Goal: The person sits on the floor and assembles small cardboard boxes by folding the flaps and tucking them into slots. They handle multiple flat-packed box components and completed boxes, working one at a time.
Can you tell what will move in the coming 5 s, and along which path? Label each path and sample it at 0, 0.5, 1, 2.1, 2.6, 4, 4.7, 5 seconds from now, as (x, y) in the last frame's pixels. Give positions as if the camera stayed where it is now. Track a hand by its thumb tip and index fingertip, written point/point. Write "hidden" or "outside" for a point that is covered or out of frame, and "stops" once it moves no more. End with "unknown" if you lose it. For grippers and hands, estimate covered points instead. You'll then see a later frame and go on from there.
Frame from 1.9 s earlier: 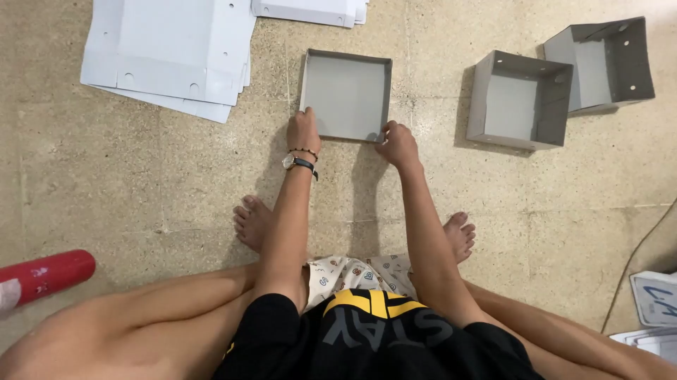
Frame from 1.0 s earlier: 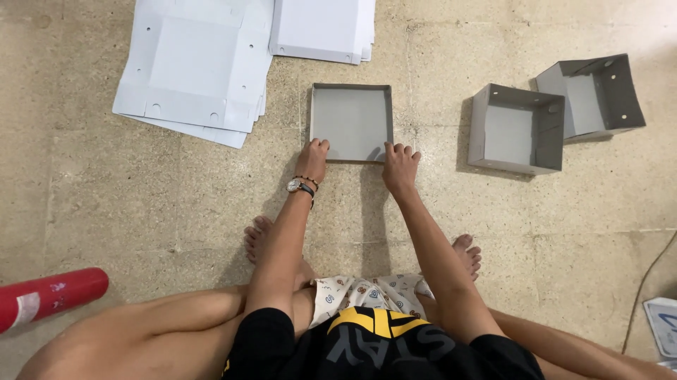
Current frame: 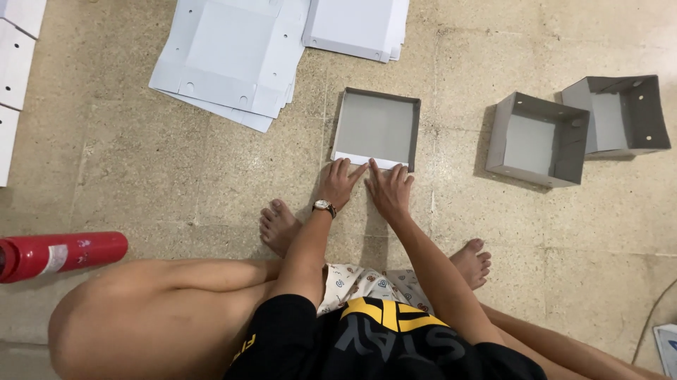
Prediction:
shallow white cardboard lid with grey inside: (377, 130) (373, 131) (375, 130) (389, 126) (389, 123) (394, 99) (397, 91) (398, 91)
left hand: (350, 175)/(367, 164) (365, 179)/(362, 160) (362, 172)/(362, 158) (341, 147)/(343, 148) (340, 145)/(342, 143) (361, 132)/(355, 125) (421, 125)/(424, 112) (424, 124)/(426, 112)
right hand: (368, 180)/(373, 160) (371, 183)/(375, 163) (373, 179)/(379, 163) (425, 168)/(424, 166) (424, 165)/(422, 163) (428, 121)/(430, 129) (429, 111)/(426, 118) (428, 111)/(427, 117)

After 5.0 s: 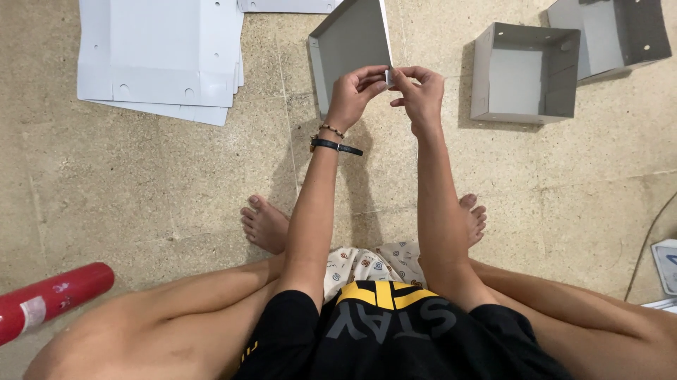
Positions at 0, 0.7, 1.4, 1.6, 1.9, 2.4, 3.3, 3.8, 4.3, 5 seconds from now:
shallow white cardboard lid with grey inside: (350, 49) (343, 38) (317, 47) (346, 51) (356, 68) (352, 100) (358, 99) (352, 99) stops
left hand: (387, 84)/(388, 68) (378, 74)/(375, 60) (294, 37)/(301, 32) (288, 39)/(295, 32) (282, 50)/(288, 51) (380, 49)/(373, 28) (362, 36)/(369, 26) (370, 35)/(368, 14) (368, 40)/(368, 9) (363, 47)/(363, 10)
right hand: (389, 68)/(390, 75) (379, 68)/(377, 69) (377, 111)/(387, 69) (382, 85)/(417, 42) (411, 61)/(411, 77) (386, 58)/(388, 53) (384, 55)/(382, 73) (384, 53)/(381, 48) stops

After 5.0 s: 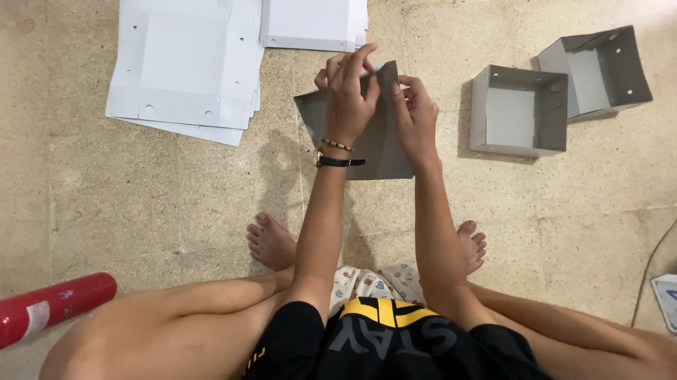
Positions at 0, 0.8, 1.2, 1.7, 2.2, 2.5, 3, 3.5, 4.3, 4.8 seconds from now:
shallow white cardboard lid with grey inside: (362, 127) (360, 127) (358, 127) (360, 130) (375, 110) (377, 106) (375, 111) (365, 112) (356, 105) (335, 111)
left hand: (373, 81)/(375, 50) (381, 86)/(358, 42) (373, 82)/(371, 58) (371, 86)/(370, 55) (386, 76)/(382, 85) (392, 83)/(394, 78) (395, 84)/(397, 77) (397, 85)/(398, 79) (393, 70)/(385, 64) (342, 62)/(334, 57)
right hand: (394, 86)/(391, 84) (393, 89)/(391, 86) (391, 87)/(390, 86) (392, 87)/(390, 87) (411, 85)/(412, 78) (412, 82)/(413, 82) (407, 82)/(405, 82) (405, 83)/(402, 83) (386, 97)/(385, 78) (471, 113)/(503, 91)

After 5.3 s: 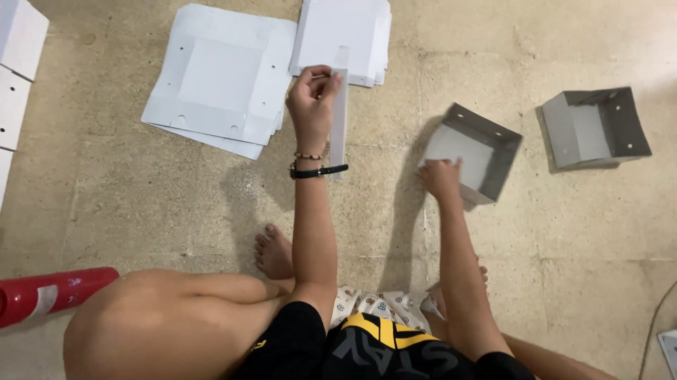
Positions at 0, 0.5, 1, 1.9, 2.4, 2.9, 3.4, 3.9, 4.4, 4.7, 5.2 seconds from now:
shallow white cardboard lid with grey inside: (336, 121) (336, 126) (393, 122) (389, 137) (390, 144) (389, 130) (395, 122) (396, 121) (395, 132) (398, 137) (401, 133)
deep grey cardboard box base with holes: (472, 154) (387, 154) (387, 164) (387, 164) (387, 164) (387, 148) (392, 141) (394, 139) (394, 147) (396, 151) (399, 147)
left hand: (339, 75)/(334, 73) (306, 72)/(304, 70) (330, 77)/(342, 70) (356, 130)/(345, 121) (357, 133)/(346, 124) (357, 149)/(344, 160) (353, 135)/(345, 147) (353, 141)/(351, 149) (351, 153)/(340, 154) (355, 162)/(353, 164) (359, 159)/(353, 158)
right hand: (421, 168)/(424, 174) (348, 194)/(352, 179) (452, 146)/(444, 137) (421, 155)/(434, 160) (421, 163)/(436, 168) (423, 160)/(426, 172) (422, 156)/(426, 165) (426, 159)/(428, 163) (425, 167)/(430, 169) (429, 173)/(435, 174) (433, 175)/(436, 172)

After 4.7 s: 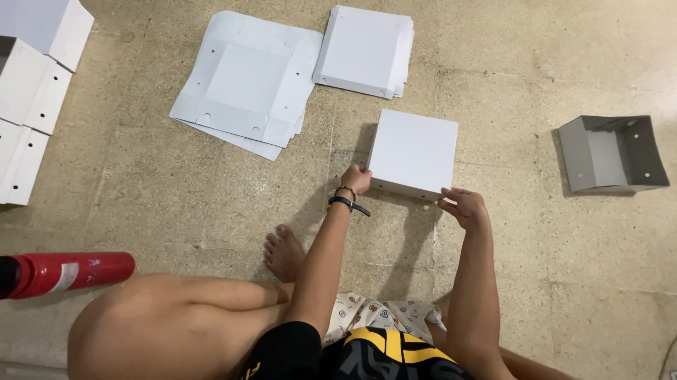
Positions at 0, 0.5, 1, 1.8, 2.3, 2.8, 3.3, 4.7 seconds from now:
shallow white cardboard lid with grey inside: (414, 152) (418, 148) (397, 199) (394, 197) (395, 174) (405, 155) (412, 149) (449, 106)
deep grey cardboard box base with holes: (410, 166) (414, 162) (395, 207) (393, 206) (393, 185) (402, 167) (409, 160) (444, 119)
left hand: (369, 173)/(367, 174) (374, 170)/(368, 168) (372, 171)/(344, 163) (369, 153)/(364, 154) (373, 183)/(352, 180) (371, 175)/(358, 169) (378, 168)/(367, 165) (412, 136)/(398, 133)
right hand: (442, 189)/(447, 191) (446, 191)/(449, 189) (436, 200)/(443, 205) (433, 169)/(437, 172) (414, 204)/(423, 208) (424, 189)/(431, 196) (439, 183)/(440, 186) (475, 154)/(471, 161)

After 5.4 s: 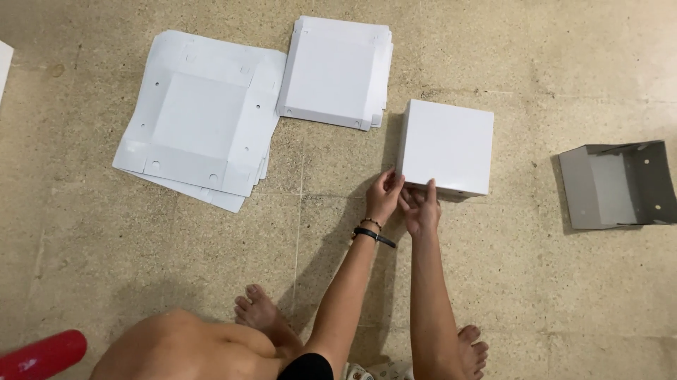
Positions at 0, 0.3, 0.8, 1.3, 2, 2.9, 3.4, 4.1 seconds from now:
shallow white cardboard lid with grey inside: (447, 147) (474, 123) (470, 128) stops
deep grey cardboard box base with holes: (444, 157) (470, 133) (465, 139) stops
deep grey cardboard box base with holes: (620, 186) (620, 186) (603, 195) (473, 252) (351, 234) (410, 227) (432, 202) (493, 130)
left hand: (404, 175)/(395, 171) (394, 188)/(388, 182) (391, 195)/(391, 187) (399, 217)/(380, 208) (312, 204)/(307, 192) (363, 171)/(349, 174) (333, 161)/(326, 162) (238, 126)/(217, 126)
right hand: (432, 177)/(425, 190) (498, 164)/(500, 177) (558, 218)/(581, 203) (414, 252)/(428, 239) (382, 165)/(399, 148) (452, 162)/(463, 162) (463, 175)/(467, 189) (496, 173)/(518, 169)

